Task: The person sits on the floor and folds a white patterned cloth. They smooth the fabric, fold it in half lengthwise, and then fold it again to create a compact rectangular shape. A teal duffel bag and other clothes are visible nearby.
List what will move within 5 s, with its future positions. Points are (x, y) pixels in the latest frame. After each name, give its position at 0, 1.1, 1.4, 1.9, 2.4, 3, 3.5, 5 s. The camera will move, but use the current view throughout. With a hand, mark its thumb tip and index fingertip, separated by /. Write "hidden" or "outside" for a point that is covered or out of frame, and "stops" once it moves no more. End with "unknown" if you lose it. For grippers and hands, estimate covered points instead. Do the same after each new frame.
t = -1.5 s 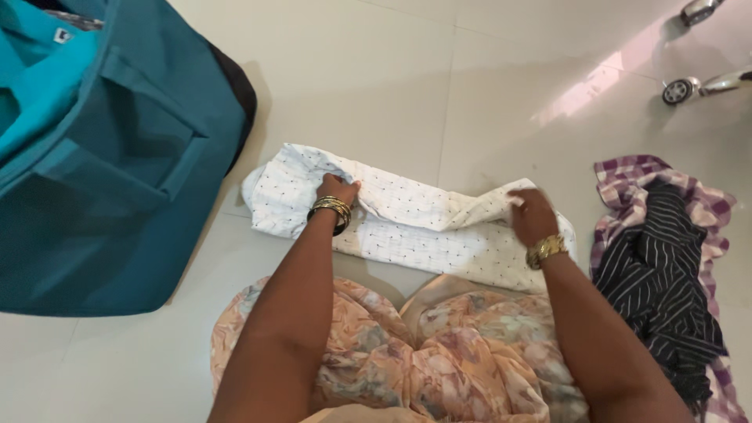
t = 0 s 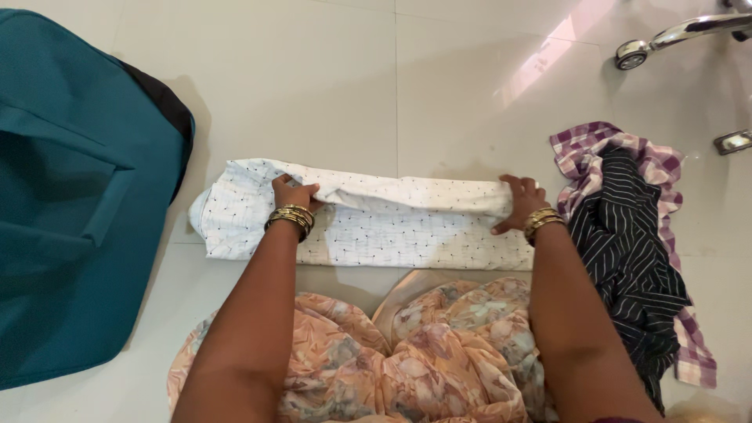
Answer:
left hand: (317, 187)/(292, 177) (311, 174)/(307, 170) (311, 174)/(307, 171) (312, 174)/(303, 170) (311, 174)/(301, 170) (316, 191)/(294, 171) (304, 202)/(277, 184) (335, 213)/(322, 187)
right hand: (495, 235)/(503, 182) (531, 172)/(530, 168) (531, 186)/(511, 187) (502, 202)/(487, 181) (498, 200)/(509, 192) (515, 194)/(512, 187) (527, 240)/(525, 232) (522, 211)/(531, 211)

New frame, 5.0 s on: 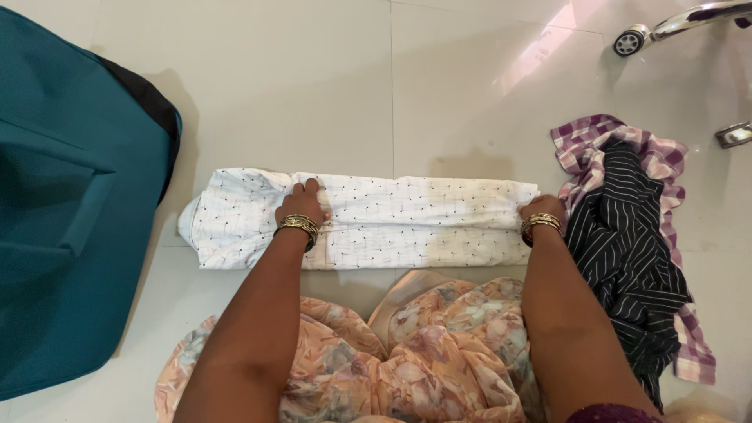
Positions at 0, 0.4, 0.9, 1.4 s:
right hand: (520, 210)/(530, 209) (390, 195)/(395, 172) (450, 197)/(469, 174) (389, 214)/(401, 181)

